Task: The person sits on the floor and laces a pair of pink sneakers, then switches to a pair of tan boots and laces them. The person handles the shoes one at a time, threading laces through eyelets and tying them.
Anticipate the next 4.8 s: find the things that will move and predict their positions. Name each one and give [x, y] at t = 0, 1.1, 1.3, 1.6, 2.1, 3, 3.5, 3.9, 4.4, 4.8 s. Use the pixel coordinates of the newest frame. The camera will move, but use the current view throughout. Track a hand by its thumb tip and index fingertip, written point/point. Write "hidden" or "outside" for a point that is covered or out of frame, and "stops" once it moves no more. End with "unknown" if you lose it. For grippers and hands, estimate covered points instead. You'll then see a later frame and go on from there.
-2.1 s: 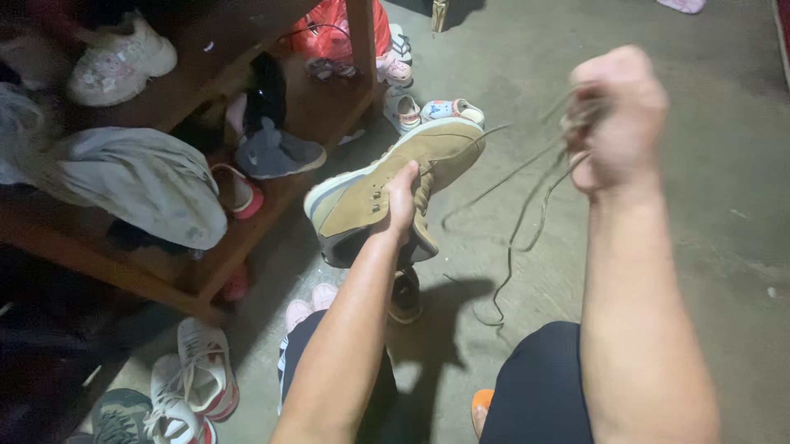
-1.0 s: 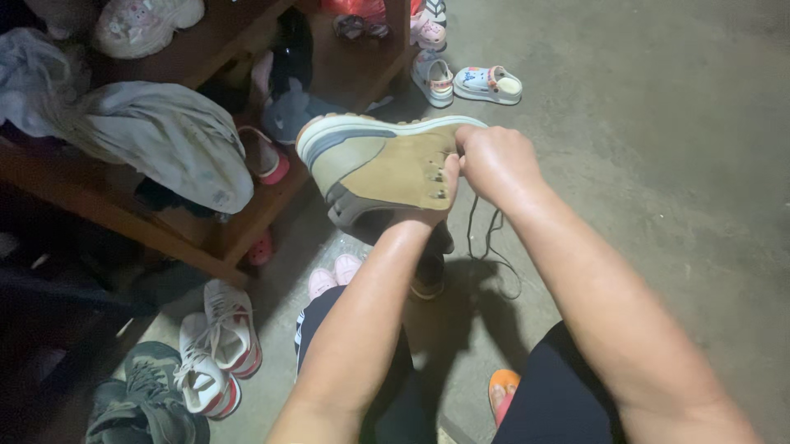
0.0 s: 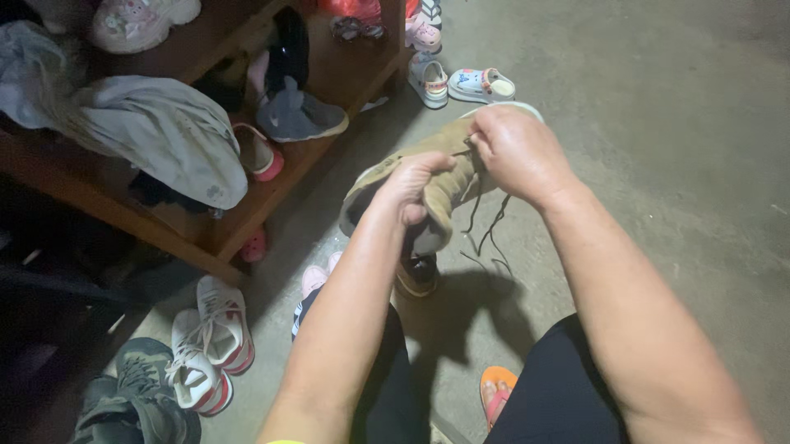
tan boot: [438, 173] [438, 159] [439, 153] [407, 151] [462, 163] [468, 169] [436, 136] [417, 129] [439, 141] [481, 157]
olive-brown bootlace: [488, 220] [499, 233] [494, 228] [493, 226] [493, 255] [529, 224] [520, 227] [485, 258] [494, 268] [574, 265]
left hand: [449, 161]/[458, 157] [477, 167]/[477, 162] [469, 159]/[468, 159] [469, 163]/[469, 149] [470, 156]/[490, 154] [482, 168]/[493, 173] [411, 114]/[433, 114] [414, 119]/[429, 115] [404, 108]/[436, 99] [432, 121]/[366, 91]
right hand: [473, 138]/[476, 135] [479, 137]/[484, 131] [489, 129]/[488, 123] [488, 128]/[485, 122] [498, 120]/[507, 112] [553, 87]/[549, 84] [498, 163]/[526, 130] [433, 209]/[455, 154] [479, 179]/[479, 154] [534, 143]/[525, 129]

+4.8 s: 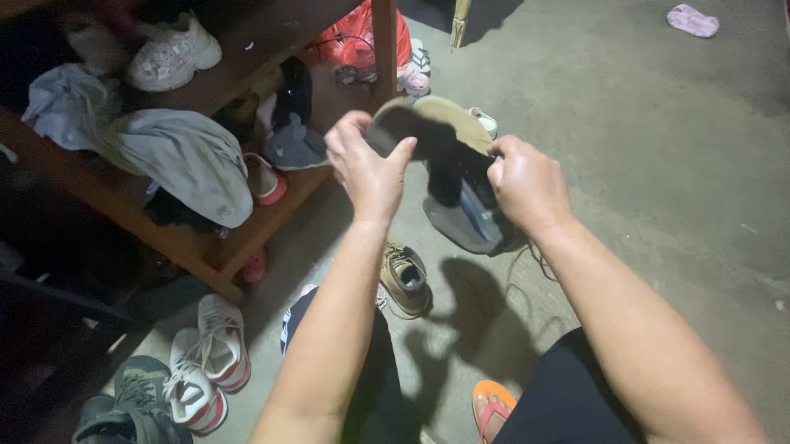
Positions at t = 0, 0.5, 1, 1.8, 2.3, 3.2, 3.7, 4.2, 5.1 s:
tan boot: [451, 166] [462, 183] [477, 150] [460, 236] [434, 215] [432, 215] [432, 215] [432, 215] [436, 234]
olive-brown bootlace: [538, 261] [523, 244] [534, 234] [554, 166] [544, 155] [526, 134] [502, 181] [475, 198] [463, 238]
left hand: [416, 145]/[361, 121] [418, 160]/[428, 136] [457, 180]/[407, 168] [446, 248]/[438, 236] [436, 254]/[422, 223] [467, 230]/[444, 210] [473, 172]/[484, 172] [479, 194]/[471, 182] [467, 280]/[460, 272]
right hand: [498, 160]/[492, 150] [513, 152]/[498, 147] [523, 137]/[505, 132] [523, 128]/[526, 127] unknown

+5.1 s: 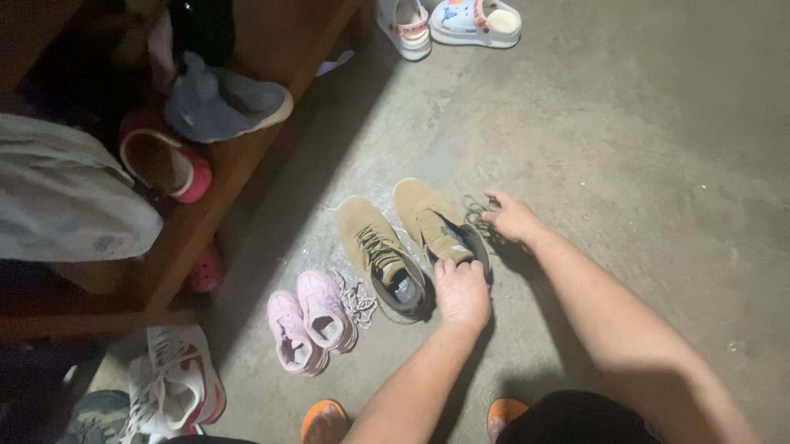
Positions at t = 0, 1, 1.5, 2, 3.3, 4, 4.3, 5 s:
tan boot: [439, 232] [459, 290] stops
tan boot: [383, 259] [373, 166] [400, 104] [443, 93] [478, 85] [382, 201] [347, 155] [89, 78]
olive-brown bootlace: [479, 220] [519, 253] stops
olive-brown bootlace: [377, 249] [372, 168] [376, 125] [405, 121] [438, 130] [355, 210] [336, 170] [209, 154]
left hand: [485, 284]/[475, 272] [378, 250]/[356, 206] [287, 218]/[249, 186] [330, 204]/[348, 179] [321, 235]/[329, 172] [136, 277]/[360, 188] [206, 216]/[326, 168] [112, 191]/[154, 123]
right hand: [483, 214]/[487, 194] [453, 183]/[471, 149] outside outside unknown

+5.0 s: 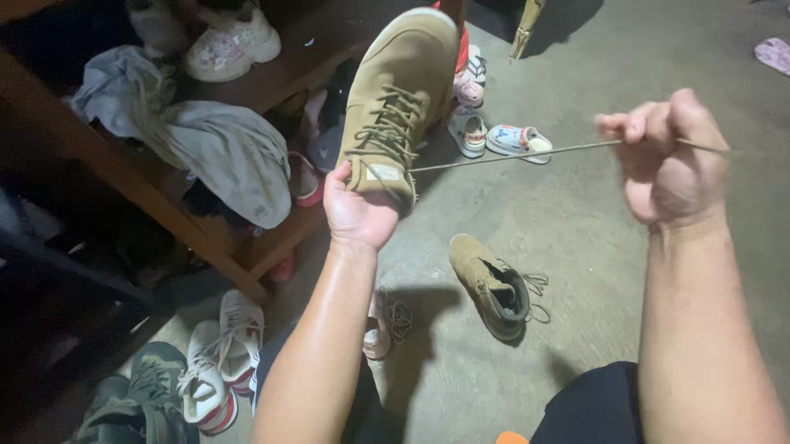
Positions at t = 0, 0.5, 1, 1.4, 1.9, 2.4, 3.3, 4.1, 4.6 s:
tan boot: [395, 111] [433, 147] [452, 153] [445, 158] [422, 174] [437, 175] [425, 177] [442, 176] [459, 202]
olive-brown bootlace: [426, 146] [450, 164] [451, 163] [450, 167] [442, 190] [444, 184] [441, 195] [444, 197] [485, 206]
left hand: [349, 163]/[377, 138] [422, 188]/[431, 186] [377, 175]/[423, 151] [383, 177]/[421, 157] [414, 185]/[451, 186] [392, 178]/[428, 174] [406, 181]/[427, 176] [415, 182]/[441, 172] [428, 179]/[454, 175]
right hand: [611, 126]/[602, 142] [443, 184]/[447, 178] [435, 194]/[439, 194] [429, 195]/[434, 190] [444, 184]/[443, 170] [465, 180]/[463, 183] [442, 171]/[444, 178] [451, 186]/[457, 173] [584, 101]/[582, 96]

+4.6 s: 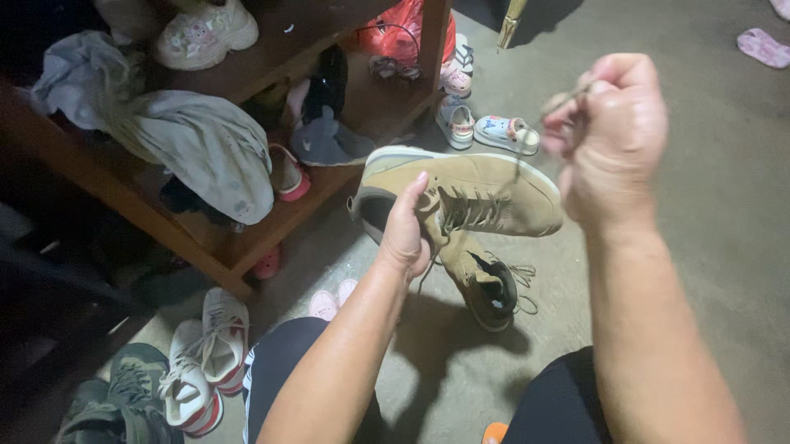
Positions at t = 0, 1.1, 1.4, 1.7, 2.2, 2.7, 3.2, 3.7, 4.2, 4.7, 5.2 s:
tan boot: [454, 197] [407, 107] [409, 107] [393, 103] [401, 106] [406, 106] [438, 126] [463, 132] [439, 113] [452, 117] [444, 120]
olive-brown bootlace: [481, 203] [403, 136] [408, 136] [390, 135] [397, 139] [400, 140] [428, 143] [450, 145] [425, 135] [435, 138] [429, 141]
left hand: [422, 173]/[449, 170] [354, 176]/[379, 144] [355, 177]/[382, 145] [350, 178]/[376, 148] [357, 178]/[382, 148] [362, 178]/[389, 148] [377, 178]/[409, 150] [383, 167]/[427, 152] [372, 170]/[414, 150] [383, 170]/[419, 149] [380, 172]/[418, 151]
right hand: [586, 96]/[584, 90] [455, 185]/[461, 184] [463, 160]/[466, 163] [435, 207]/[436, 208] [446, 178]/[455, 179] [444, 180]/[452, 172] [451, 186]/[457, 178] [485, 158]/[492, 149] [456, 184]/[454, 170] [552, 129]/[551, 112] [472, 163]/[468, 164]

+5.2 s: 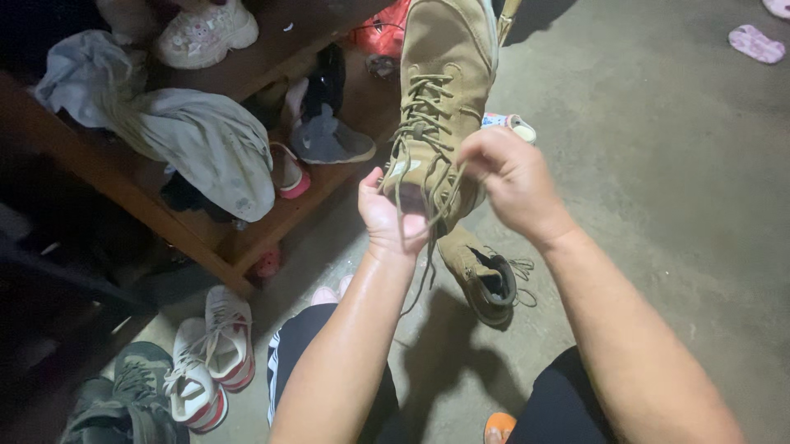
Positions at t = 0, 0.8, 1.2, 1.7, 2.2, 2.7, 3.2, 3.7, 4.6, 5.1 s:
tan boot: [439, 113] [422, 115] [442, 97] [414, 96] [434, 92] [434, 100] [472, 106] [445, 92] [421, 103] [398, 93]
olive-brown bootlace: [426, 133] [415, 127] [434, 112] [415, 106] [430, 107] [431, 117] [466, 123] [441, 110] [422, 112] [415, 111]
left hand: [377, 166]/[414, 145] [365, 170]/[402, 148] [340, 149]/[410, 125] [392, 163]/[405, 136] [404, 165]/[418, 140] [417, 169]/[420, 140] [439, 181]/[442, 150] [411, 163]/[408, 134] [394, 164]/[406, 141] [382, 155]/[386, 139]
right hand: [468, 155]/[464, 155] [457, 173]/[459, 160] [469, 168]/[445, 155] [484, 157]/[475, 149] [473, 161]/[475, 152] [467, 175]/[467, 174] [475, 156]/[479, 161] [551, 140]/[518, 137] [445, 167]/[447, 154] [591, 126]/[589, 126]

